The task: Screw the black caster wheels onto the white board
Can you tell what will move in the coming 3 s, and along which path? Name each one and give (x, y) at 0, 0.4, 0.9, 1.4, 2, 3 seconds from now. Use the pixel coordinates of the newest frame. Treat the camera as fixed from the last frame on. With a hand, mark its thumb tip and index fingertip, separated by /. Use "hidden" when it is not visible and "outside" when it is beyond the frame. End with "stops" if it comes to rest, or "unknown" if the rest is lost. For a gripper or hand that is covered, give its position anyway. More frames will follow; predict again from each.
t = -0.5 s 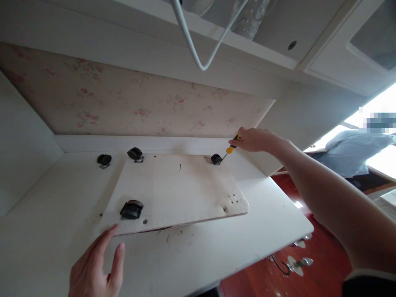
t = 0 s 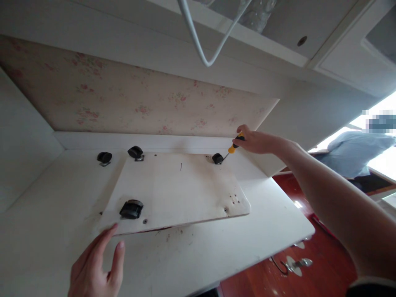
right hand: (233, 142)/(237, 136) (234, 141)/(242, 137) (230, 142)/(245, 144) (236, 146)/(237, 139) (232, 144)/(233, 138) (231, 146)/(239, 142)

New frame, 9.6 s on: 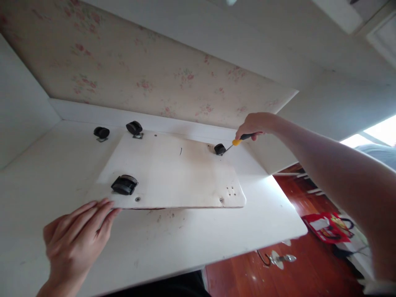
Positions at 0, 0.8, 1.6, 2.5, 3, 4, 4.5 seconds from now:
right hand: (234, 139)/(247, 137) (238, 141)/(237, 134) (245, 141)/(244, 134) (233, 133)/(248, 139) (250, 143)/(250, 140) (245, 135)/(241, 127) (246, 136)/(242, 127)

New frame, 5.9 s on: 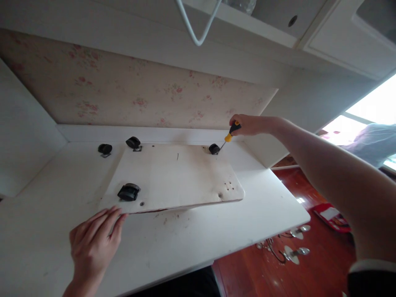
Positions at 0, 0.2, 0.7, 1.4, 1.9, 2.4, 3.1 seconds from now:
right hand: (231, 133)/(229, 126) (231, 128)/(231, 128) (227, 127)/(230, 126) (227, 133)/(228, 126) (226, 131)/(233, 124) (229, 135)/(233, 128) (225, 132)/(240, 133)

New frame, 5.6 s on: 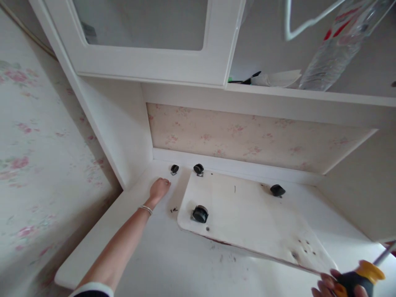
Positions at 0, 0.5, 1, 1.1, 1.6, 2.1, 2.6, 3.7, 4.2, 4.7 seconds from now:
yellow and black screwdriver: hidden hidden (384, 273) outside (357, 259) (355, 269) (316, 231) (297, 211) (293, 212) (293, 215)
white board: (244, 216) (244, 216) (244, 216) (244, 216) (238, 210) (240, 204) (228, 195) (222, 184) stops
black caster wheel: (174, 169) (175, 168) (177, 166) (177, 166) (177, 165) (169, 163) (170, 180) (227, 191) (266, 199) (266, 201)
left hand: (170, 183)/(169, 184) (176, 173)/(174, 175) (178, 171)/(174, 171) (179, 171)/(174, 171) (179, 169)/(174, 170) (173, 169)/(167, 168) (175, 187)/(172, 188) (227, 199)/(226, 202) (263, 206)/(262, 211) (264, 209)/(262, 214)

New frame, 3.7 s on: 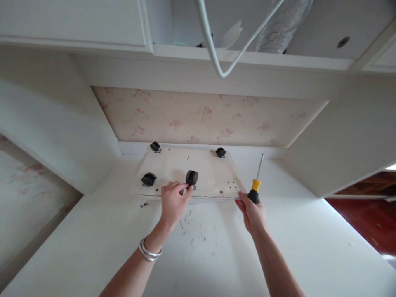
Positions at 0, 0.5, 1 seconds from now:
black caster wheel: (192, 178) (231, 180) (231, 182)
left hand: (191, 187)/(191, 190) (227, 187)/(226, 192) (229, 189)/(227, 194)
right hand: (239, 192)/(246, 194) (236, 195)/(241, 200) (237, 198)/(241, 201)

